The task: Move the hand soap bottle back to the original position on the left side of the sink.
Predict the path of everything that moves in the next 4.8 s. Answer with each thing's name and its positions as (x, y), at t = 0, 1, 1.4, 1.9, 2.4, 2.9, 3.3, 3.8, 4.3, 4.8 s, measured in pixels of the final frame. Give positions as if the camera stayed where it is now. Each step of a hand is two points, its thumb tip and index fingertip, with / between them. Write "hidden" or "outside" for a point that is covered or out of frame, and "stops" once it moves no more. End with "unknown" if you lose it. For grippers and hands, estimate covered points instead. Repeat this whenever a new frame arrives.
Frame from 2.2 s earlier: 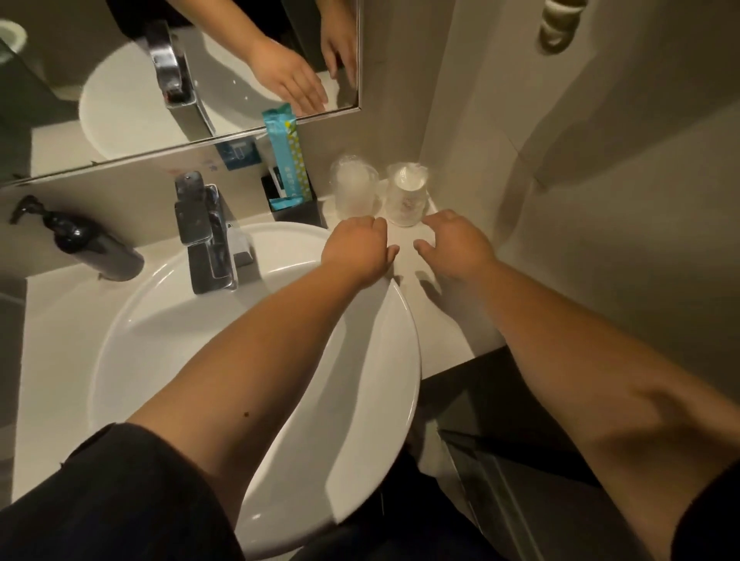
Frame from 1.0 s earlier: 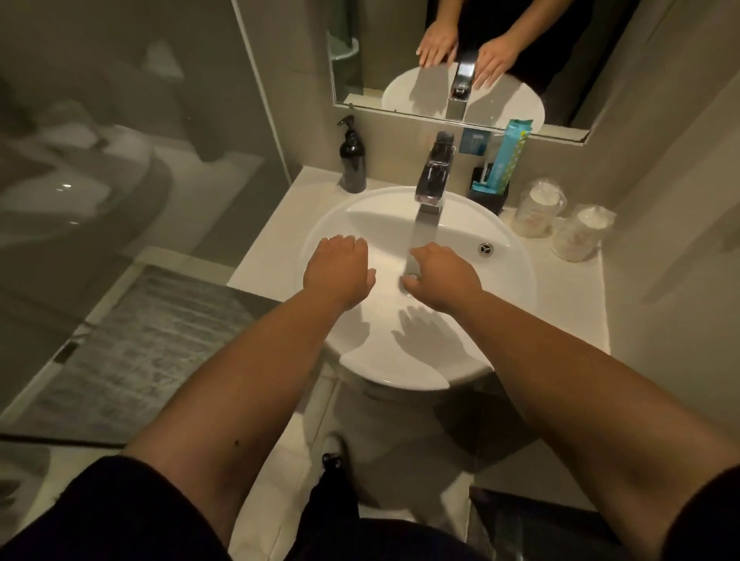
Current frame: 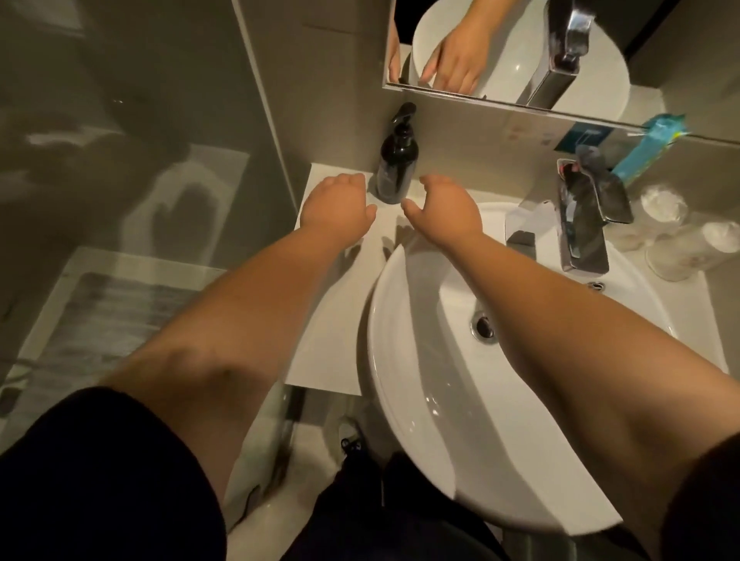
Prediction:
black pump soap bottle: (397, 162) (410, 168) (418, 169) (441, 168) stops
left hand: (372, 201)/(356, 179) (398, 174)/(390, 156) (406, 173)/(402, 152) (427, 170)/(421, 151) (428, 170)/(419, 150) (419, 177)/(408, 159) (402, 213)/(387, 190) (431, 277)/(411, 254) (465, 343)/(443, 318) (418, 210)/(404, 183)
right hand: (406, 198)/(422, 176) (415, 180)/(427, 154) (420, 175)/(434, 150) (444, 175)/(452, 154) (443, 176)/(459, 150) (448, 186)/(465, 167) (444, 216)/(457, 199) (474, 297)/(487, 265) (510, 353)/(519, 325) (449, 216)/(463, 198)

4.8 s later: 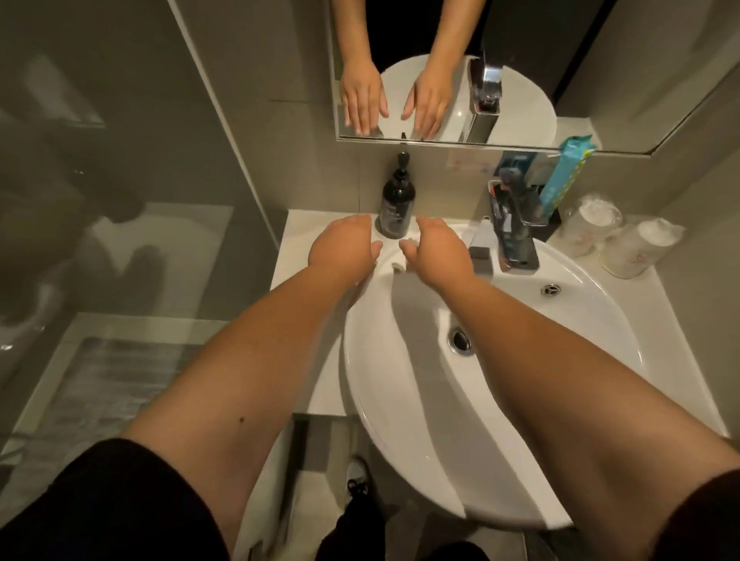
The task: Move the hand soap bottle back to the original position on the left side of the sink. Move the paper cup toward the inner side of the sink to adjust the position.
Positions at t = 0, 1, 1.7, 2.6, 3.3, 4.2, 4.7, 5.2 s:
plastic-wrapped paper cup: (587, 224) (587, 224) (587, 224) (587, 224) (587, 224) (615, 224) (612, 224) (665, 217)
left hand: (378, 237)/(364, 215) (387, 205)/(378, 196) (390, 217)/(376, 207) (501, 405)/(475, 378) (599, 350)/(578, 315) (584, 290)/(571, 252) (584, 287)/(573, 252) (581, 291)/(568, 256)
right hand: (405, 239)/(417, 223) (410, 207)/(416, 194) (408, 223)/(415, 206) (533, 420)/(540, 376) (624, 368)/(641, 329) (606, 231)/(605, 194) (588, 226)/(578, 198) (663, 231)/(673, 204)

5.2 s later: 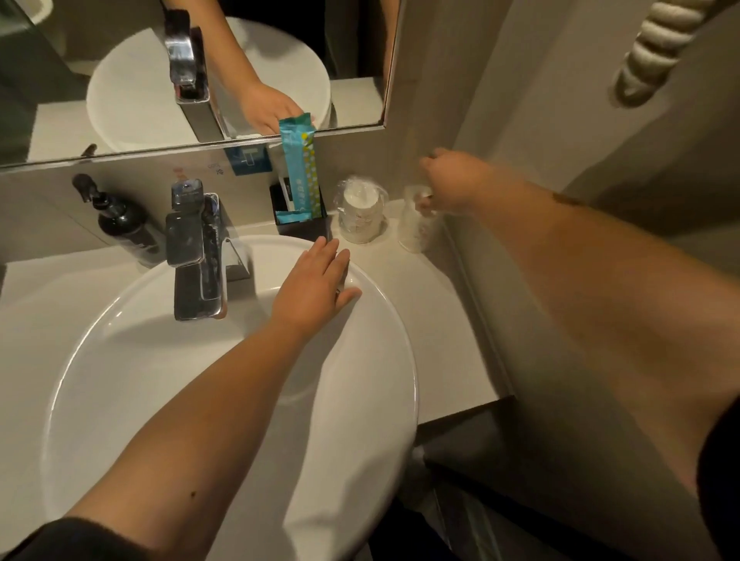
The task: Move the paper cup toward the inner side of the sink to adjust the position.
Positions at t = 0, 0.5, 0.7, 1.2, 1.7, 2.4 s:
plastic-wrapped paper cup: (420, 219) (410, 215) (409, 210) (409, 208) (414, 192) (414, 192)
right hand: (420, 205)/(428, 172) (424, 214)/(419, 197) (426, 205)/(416, 193) (428, 203)/(415, 189) (338, 207)/(334, 203) (325, 219)/(320, 219)

